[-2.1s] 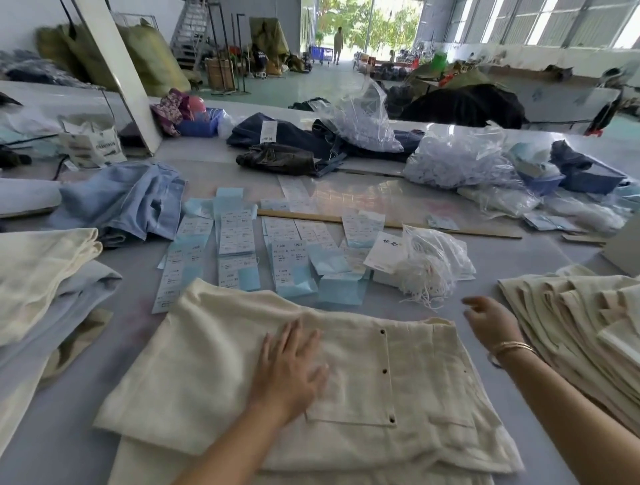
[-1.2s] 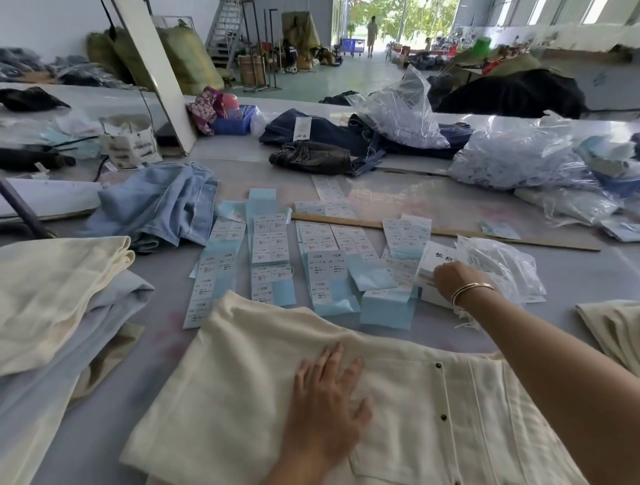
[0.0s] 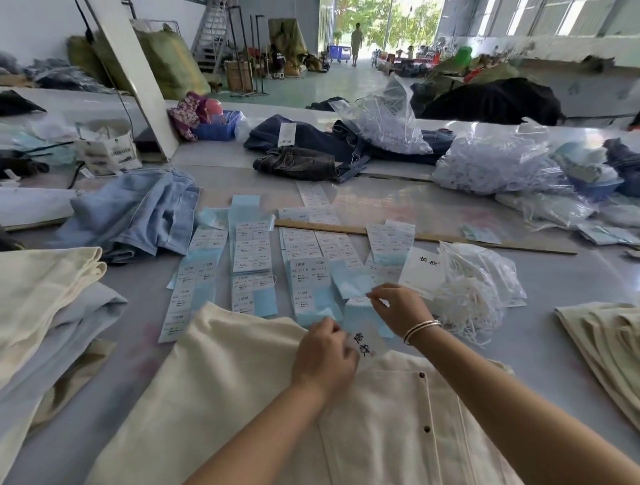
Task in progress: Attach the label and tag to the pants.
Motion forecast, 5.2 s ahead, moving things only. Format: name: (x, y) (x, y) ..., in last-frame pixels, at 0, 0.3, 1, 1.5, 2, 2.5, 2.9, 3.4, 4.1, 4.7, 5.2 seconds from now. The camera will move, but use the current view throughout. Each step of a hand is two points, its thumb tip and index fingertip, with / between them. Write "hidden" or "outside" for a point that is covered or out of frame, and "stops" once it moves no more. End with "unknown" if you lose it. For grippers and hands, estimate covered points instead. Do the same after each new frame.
white hang tag: (362, 348) (374, 353) (376, 354) (375, 354) (377, 356) (378, 355) (377, 353) (378, 353) (378, 352) (377, 353) (374, 348)
small white sticker label: hidden hidden hidden hidden hidden hidden hidden hidden hidden (335, 270) (413, 231)
left hand: (350, 346)/(344, 346) (363, 341)/(361, 328) (360, 350)/(356, 351) (359, 348)/(355, 354) (358, 349)/(355, 352) (358, 351)/(355, 352) (357, 349)/(355, 348) (358, 345)/(356, 344) (358, 346)/(357, 348) (359, 354)/(355, 348) (357, 338)/(358, 339)
right hand: (373, 298)/(366, 294) (365, 316)/(363, 315) (370, 282)/(362, 283) (337, 272)/(344, 276) (327, 273)/(339, 271) (328, 271)/(327, 270) (330, 271)/(336, 272) (329, 273)/(340, 273) (327, 270)/(337, 270) (333, 270)/(334, 274) (416, 223)/(412, 224)

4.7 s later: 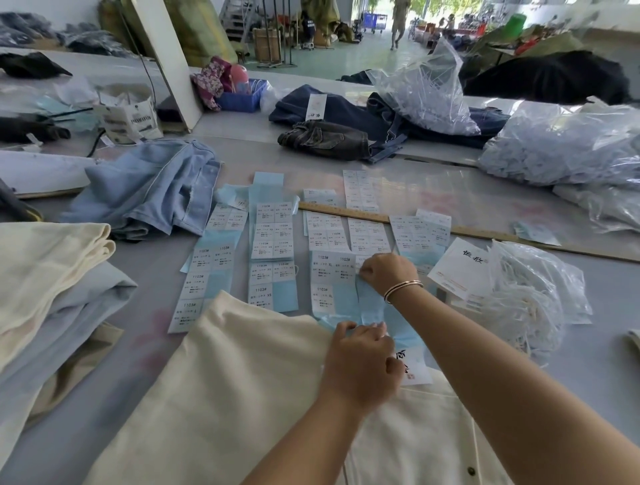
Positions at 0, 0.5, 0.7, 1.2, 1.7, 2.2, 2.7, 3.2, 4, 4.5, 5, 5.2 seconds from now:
white hang tag: (410, 366) (406, 361) (401, 334) (355, 395) (358, 403) (370, 389) (405, 394) (407, 395) (518, 369) (508, 367) (531, 368) (520, 369)
blue label backing strip: (385, 308) (391, 286) (390, 287) (399, 308) stops
small white sticker label: (364, 264) (466, 227) (451, 284) (421, 391) (369, 406) (378, 405) (407, 404) (409, 406) hidden hidden hidden hidden
white tag string: hidden hidden hidden hidden hidden hidden hidden hidden (558, 273) (546, 273) (539, 251) (576, 213)
left hand: (389, 367)/(385, 359) (389, 348)/(389, 349) (385, 326)/(388, 334) (344, 371)/(363, 367) (342, 392)/(381, 393) (381, 381)/(392, 388) (407, 382)/(408, 391) (408, 383)/(411, 390) (503, 356)/(508, 326) (489, 355)/(486, 343) (515, 354)/(506, 347) (503, 356)/(502, 341)
right hand: (362, 264)/(363, 268) (470, 218)/(465, 219) (473, 289)/(470, 291) (430, 401)/(430, 408) (377, 446)/(385, 453) outside/(381, 465) (553, 303)/(544, 300) (542, 280)/(539, 279) (565, 247)/(567, 254) (559, 271)/(549, 268) (552, 242)/(532, 233) (588, 201)/(573, 187)

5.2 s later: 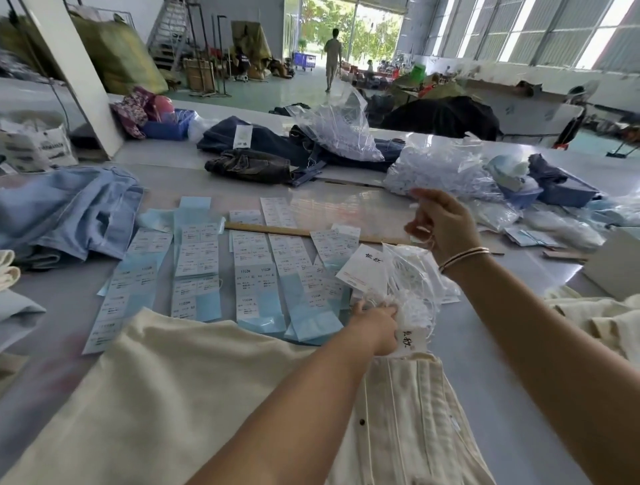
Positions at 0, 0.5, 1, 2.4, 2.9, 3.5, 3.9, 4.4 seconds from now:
white hang tag: (405, 341) (286, 354) (267, 413) (295, 421) (293, 426) (309, 417) (301, 454) (380, 411)
small white sticker label: hidden (287, 363) (266, 423) hidden (288, 432) (293, 444) (296, 452) (375, 411)
white tag string: (412, 215) (352, 281) (298, 351) (330, 383) (335, 390) (319, 394) (354, 367) (413, 357)
left hand: (391, 332)/(393, 322) (311, 328)/(321, 331) (280, 385)/(301, 383) (312, 371)/(311, 395) (314, 386)/(302, 404) (309, 384)/(309, 386) (351, 365)/(349, 365) (401, 347)/(402, 345)
right hand: (418, 206)/(406, 197) (352, 262)/(338, 249) (298, 331)/(285, 324) (327, 378)/(326, 384) (326, 388)/(318, 393) (324, 391)/(315, 388) (366, 373)/(361, 362) (425, 358)/(419, 360)

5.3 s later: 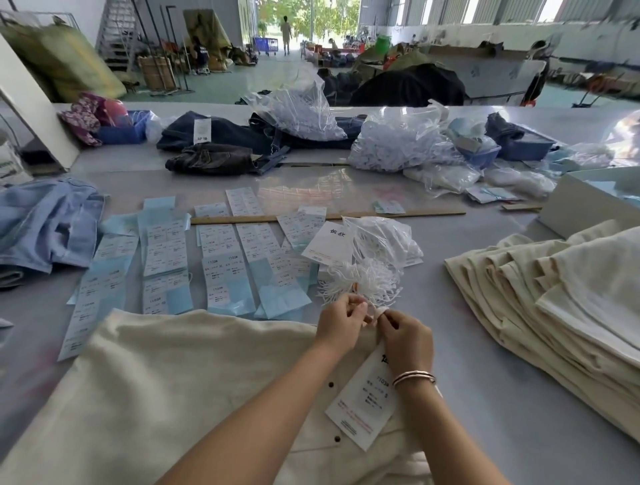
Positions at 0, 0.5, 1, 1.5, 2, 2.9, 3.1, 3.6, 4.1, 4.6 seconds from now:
white hang tag: (368, 398) (373, 388) (359, 376) (351, 375) (346, 362) (343, 344) stops
left hand: (365, 301)/(367, 303) (356, 291)/(358, 296) (361, 328)/(361, 320) (347, 324)/(356, 317) (365, 299)/(343, 301) (372, 322)/(379, 313) (372, 328)/(379, 318) (370, 319)/(369, 313) (369, 316)/(366, 306) (370, 316)/(366, 307)
right hand: (380, 315)/(379, 328) (416, 330)/(401, 307) (384, 324)/(394, 305) (374, 313)/(385, 294) (386, 323)/(395, 305) (381, 319)/(395, 303) (382, 320)/(395, 304) (375, 319)/(389, 302) stops

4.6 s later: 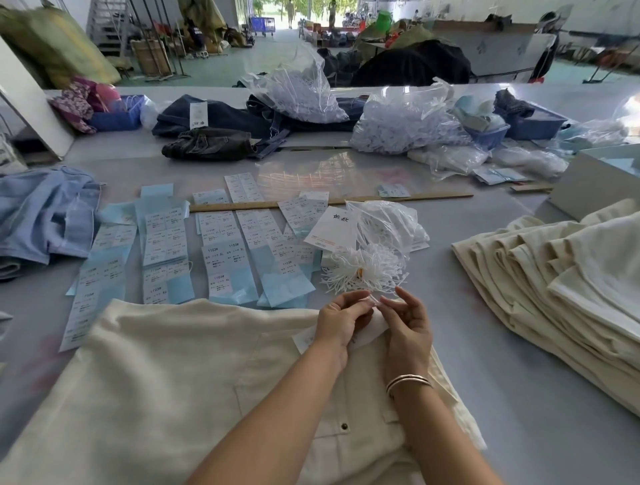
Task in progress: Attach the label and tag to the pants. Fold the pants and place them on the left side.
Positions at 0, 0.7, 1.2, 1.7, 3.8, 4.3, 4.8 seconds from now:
beige pants: (246, 400) (246, 400) (246, 400) (254, 415) hidden hidden hidden
white hang tag: (348, 332) (335, 337) (313, 337) (331, 328) hidden hidden hidden
left hand: (376, 302)/(372, 294) (373, 306)/(377, 300) (366, 305)/(371, 297) (76, 393)/(34, 385) outside outside outside
right hand: (380, 305)/(393, 288) (379, 307)/(388, 290) (379, 306)/(378, 293) (388, 313)/(382, 294) unknown

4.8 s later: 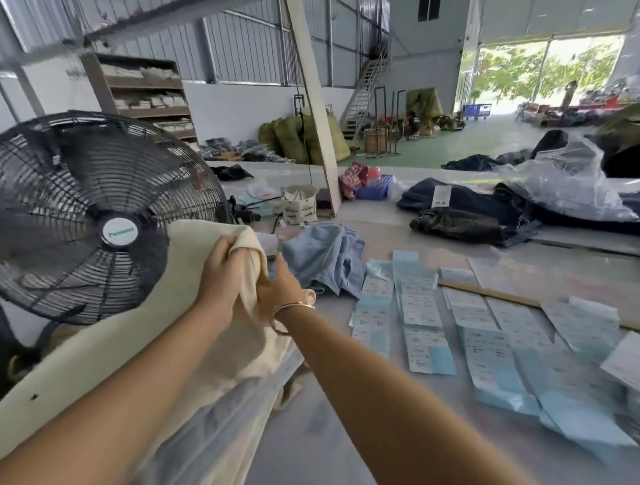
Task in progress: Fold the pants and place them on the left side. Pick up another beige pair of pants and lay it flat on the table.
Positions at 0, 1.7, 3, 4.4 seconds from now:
beige pants: (150, 350) hidden outside outside

